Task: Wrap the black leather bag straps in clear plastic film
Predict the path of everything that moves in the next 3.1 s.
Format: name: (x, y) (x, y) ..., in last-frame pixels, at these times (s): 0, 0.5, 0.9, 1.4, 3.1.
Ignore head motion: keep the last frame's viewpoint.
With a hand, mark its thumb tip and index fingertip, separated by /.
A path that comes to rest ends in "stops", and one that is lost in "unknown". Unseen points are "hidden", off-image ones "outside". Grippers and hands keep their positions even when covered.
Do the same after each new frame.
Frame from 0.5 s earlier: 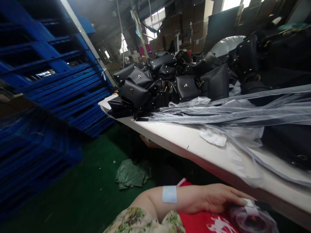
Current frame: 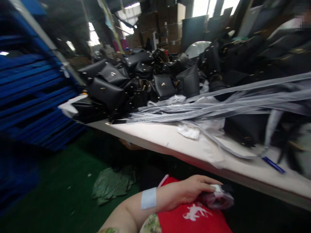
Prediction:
coiled black strap in clear film: (218, 197) (220, 194) (217, 187) (212, 182) (223, 193)
left hand: (217, 193)/(221, 185) (219, 188)/(220, 184) (219, 191)/(222, 183) (212, 186)/(216, 177) (225, 199)/(231, 193)

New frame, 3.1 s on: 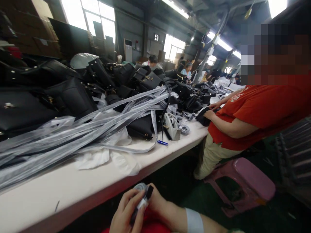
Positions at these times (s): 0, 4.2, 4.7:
coiled black strap in clear film: (142, 197) (187, 116) (187, 116)
black strap in clear film sleeve: hidden (159, 204) (133, 212)
left hand: (142, 204)/(146, 192) (158, 220)/outside outside

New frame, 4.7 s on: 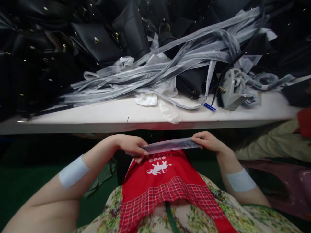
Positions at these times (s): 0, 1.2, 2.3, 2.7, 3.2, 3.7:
black strap in clear film sleeve: (170, 145) (169, 146) (170, 136) (178, 134) (181, 137) (175, 126)
left hand: (152, 157)/(145, 161) (166, 150)/(163, 151) (179, 137)/(177, 141) (183, 137)/(172, 140) (187, 143)/(181, 151) (180, 106)/(180, 102)
right hand: (190, 141)/(193, 148) (173, 142)/(171, 148) (170, 131)/(171, 135) (171, 126)/(171, 127) (184, 136)/(177, 135) (170, 140)/(164, 144)

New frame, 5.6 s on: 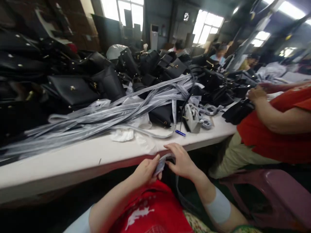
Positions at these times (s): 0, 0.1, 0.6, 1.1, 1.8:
black strap in clear film sleeve: (163, 162) (159, 166) (164, 160) (144, 141) (153, 160)
left hand: (161, 156)/(160, 180) (159, 151)/(161, 174) (161, 158)/(159, 175) (132, 126)/(143, 138) (156, 163)/(145, 170)
right hand: (165, 164)/(163, 150) (158, 172)/(154, 163) (167, 155)/(166, 156) (159, 163)/(156, 154) (157, 167)/(156, 170)

